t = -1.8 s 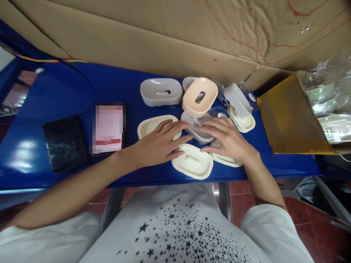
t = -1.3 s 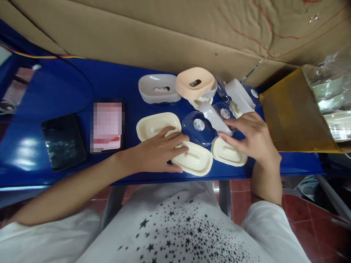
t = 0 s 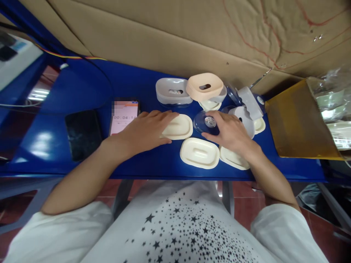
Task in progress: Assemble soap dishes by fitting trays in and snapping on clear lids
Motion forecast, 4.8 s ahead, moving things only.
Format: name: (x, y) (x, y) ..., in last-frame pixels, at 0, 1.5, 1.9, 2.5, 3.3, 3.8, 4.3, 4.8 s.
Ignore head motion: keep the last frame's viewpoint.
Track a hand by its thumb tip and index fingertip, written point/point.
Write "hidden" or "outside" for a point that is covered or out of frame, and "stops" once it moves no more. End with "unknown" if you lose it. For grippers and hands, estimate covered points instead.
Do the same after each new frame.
cream soap dish base: (174, 126) (175, 130) (180, 129) (170, 123) (172, 125) (174, 129) (177, 132) (179, 134)
grey slotted tray: (174, 91) (174, 91) (174, 91) (174, 91) (192, 121) (176, 125) (174, 120) (178, 123)
clear lid with sticker: (209, 123) (182, 121) (184, 123) (211, 125) (211, 125) (211, 125) (211, 123) (200, 118)
left hand: (169, 138)/(179, 115) (176, 141)/(183, 109) (175, 141)/(182, 106) (165, 133)/(170, 117) (168, 136)/(171, 101) (169, 140)/(180, 110) (170, 137)/(177, 108) (171, 136)/(180, 108)
right hand: (205, 133)/(206, 116) (177, 140)/(165, 125) (185, 137)/(173, 121) (196, 110)/(184, 101) (196, 135)/(190, 128) (185, 140)/(174, 134) (210, 136)/(206, 115) (201, 134)/(193, 110)

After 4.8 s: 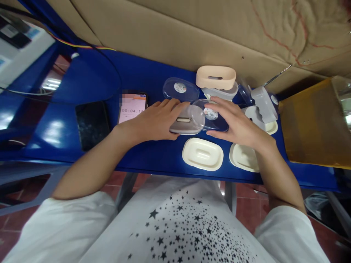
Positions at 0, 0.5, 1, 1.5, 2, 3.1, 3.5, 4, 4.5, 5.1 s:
cream soap dish base: (185, 131) (188, 127) (191, 124) (189, 123) hidden (179, 115) stops
cream soap dish base: (202, 154) (202, 154) (202, 154) (202, 154) (202, 154) (199, 148) (190, 150) (185, 152) (181, 154) (184, 156)
cream soap dish base: (246, 158) (246, 158) (246, 158) (246, 158) (246, 158) (243, 156) (226, 147) (231, 148) (224, 148) (233, 151)
grey slotted tray: (185, 119) (188, 115) (191, 120) (189, 119) (187, 121) (179, 113) stops
grey slotted tray: (253, 119) (253, 119) (253, 119) (253, 119) (253, 119) (253, 119) (253, 119) (209, 144) (182, 152) (185, 154)
clear lid with sticker: (210, 115) (200, 113) (202, 118) (190, 117) (187, 119) (179, 111) stops
left hand: (177, 133)/(188, 104) (184, 133)/(191, 94) (187, 135)/(196, 102) (186, 137)/(191, 92) (185, 137)/(192, 100) (190, 159)/(206, 141) (178, 162)/(186, 146) (173, 164)/(174, 138) (174, 167)/(180, 146) (177, 165)/(182, 149)
right hand: (209, 132)/(202, 107) (202, 131)/(193, 105) (206, 135)/(197, 109) (195, 132)/(185, 109) (189, 135)/(178, 117) (242, 169)/(241, 155) (235, 155)/(234, 142) (215, 165)/(211, 156) (207, 163)/(202, 148) (225, 127)/(236, 114)

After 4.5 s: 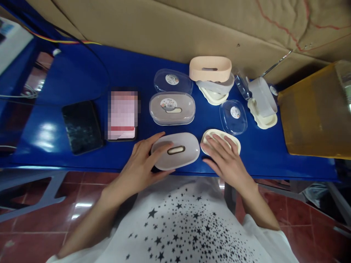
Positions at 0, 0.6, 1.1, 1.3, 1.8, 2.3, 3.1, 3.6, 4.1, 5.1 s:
cream soap dish base: (221, 144) (229, 148) (229, 148) (229, 148) (229, 148) (226, 158) (195, 160) (193, 156) stops
cream soap dish base: (263, 116) (263, 116) (263, 116) (263, 116) (263, 116) (263, 116) (263, 116) (263, 116) (265, 122) (258, 125)
grey slotted tray: (175, 150) (180, 153) (181, 150) (182, 150) (183, 152) (226, 125) stops
grey slotted tray: (263, 96) (263, 96) (263, 96) (263, 96) (263, 96) (263, 96) (194, 155) stops
clear lid with sticker: (234, 116) (233, 114) (200, 149) (183, 149) (183, 150) (226, 124) stops
left hand: (171, 166)/(174, 144) (174, 163)/(177, 147) (178, 168)/(168, 134) (177, 169)/(166, 131) (179, 168)/(178, 140) (218, 157)/(226, 131) (182, 170)/(187, 144) (181, 164)/(190, 145) (181, 168)/(184, 139) (180, 169)/(183, 143)
right hand: (205, 160)/(198, 145) (223, 122)/(233, 108) (207, 165)/(196, 150) (191, 161)/(176, 151) (197, 166)/(188, 138) (224, 176)/(223, 155) (206, 173)/(191, 172) (243, 148)/(241, 136) (263, 137)/(265, 123) (265, 126)/(266, 123)

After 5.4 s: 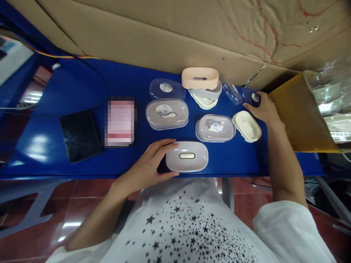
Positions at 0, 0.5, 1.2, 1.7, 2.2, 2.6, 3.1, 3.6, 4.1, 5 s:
cream soap dish base: (247, 126) (247, 126) (247, 126) (247, 126) (247, 126) (249, 127) (249, 136) (252, 136) stops
grey slotted tray: (216, 129) (216, 129) (216, 129) (225, 137) (216, 153) (187, 149) (197, 148) (204, 147) (207, 149) (206, 149)
grey slotted tray: (187, 156) (186, 157) (185, 160) (187, 147) (222, 121) (219, 120) stops
clear lid with sticker: (216, 127) (216, 127) (216, 127) (226, 136) (216, 152) (187, 148) (197, 147) (204, 147) (207, 149) (207, 148)
clear lid with sticker: (252, 97) (186, 155) (186, 159) (189, 146) (225, 120) (221, 119) stops
left hand: (177, 171)/(179, 144) (179, 175)/(175, 137) (178, 175)/(181, 147) (179, 162)/(181, 141) (212, 154)/(220, 129) (178, 164)/(185, 150) (188, 161)/(191, 149) (195, 161)/(198, 149) (196, 165)/(199, 142) (198, 164)/(202, 143)
right hand: (245, 101)/(260, 94) (192, 174)/(189, 149) (191, 177)/(186, 150) (232, 152)/(233, 138) (223, 173)/(226, 157) (245, 140)/(246, 132) (250, 149)/(248, 143) (210, 162)/(212, 138) (209, 166)/(218, 143) (208, 165)/(218, 137)

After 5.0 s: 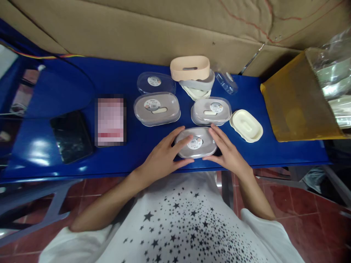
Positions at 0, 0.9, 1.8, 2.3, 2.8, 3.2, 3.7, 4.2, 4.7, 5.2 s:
cream soap dish base: (246, 126) (237, 157) (185, 145) (185, 148) (180, 146) (174, 148) (161, 156) (169, 160) (172, 157) (171, 155)
grey slotted tray: (196, 143) (244, 124) (236, 132) stops
grey slotted tray: (211, 112) (241, 100) (234, 104) stops
peach slotted tray: (190, 68) (190, 68) (190, 68) (190, 68) (190, 68) (188, 68) (204, 89) (178, 149) (175, 153) (175, 154)
clear lid with sticker: (196, 142) (244, 122) (246, 132) stops
clear lid with sticker: (212, 110) (243, 98) (236, 102) stops
clear lid with sticker: (226, 81) (226, 81) (233, 80) (231, 80) (204, 120) stops
left hand: (192, 159)/(194, 137) (237, 135)/(240, 114) (178, 157)/(175, 155) (175, 160)/(180, 143) (173, 159)/(174, 146) (167, 161)/(165, 154) (150, 173)/(146, 169) (166, 167)/(160, 148) (167, 169)/(170, 149) (167, 169)/(165, 146)
right hand: (203, 159)/(210, 129) (240, 171)/(235, 166) (238, 67)/(235, 74) (229, 90)/(235, 66) (207, 133)/(202, 110) (194, 79)/(192, 68) (209, 111)/(200, 96) (189, 166)/(173, 159) (188, 169)/(169, 168) (205, 131)/(198, 108)

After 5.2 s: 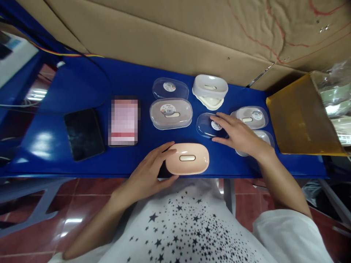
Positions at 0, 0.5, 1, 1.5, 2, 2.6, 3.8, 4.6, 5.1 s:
cream soap dish base: (210, 101) (210, 101) (210, 101) (210, 101) (210, 101) (208, 101) (199, 158) (191, 162) (191, 163)
grey slotted tray: (255, 142) (255, 142) (255, 142) (255, 142) (255, 132) (259, 117) stops
grey slotted tray: (211, 87) (211, 87) (211, 87) (211, 87) (211, 87) (209, 87) (203, 140) (204, 140) (192, 153)
peach slotted tray: (187, 159) (189, 154) (191, 154) (191, 155) (214, 140) (242, 137) stops
clear lid with sticker: (257, 141) (257, 141) (257, 141) (257, 141) (255, 130) (260, 116) stops
clear lid with sticker: (213, 126) (191, 153) (191, 153) (193, 154) (216, 139) (245, 136) stops
left hand: (176, 172)/(177, 150) (183, 169)/(177, 137) (184, 171)/(181, 141) (183, 171)/(185, 150) (204, 154)/(208, 136) (219, 150)/(227, 123) (183, 171)/(186, 150) (180, 172)/(180, 164) (180, 171)/(183, 154)
right hand: (214, 138)/(210, 115) (198, 168)/(187, 151) (196, 168)/(186, 151) (205, 174)/(202, 150) (247, 143)/(250, 131) (215, 97)/(209, 89) (212, 152)/(209, 147) (210, 157)/(208, 146) (201, 170)/(195, 161)

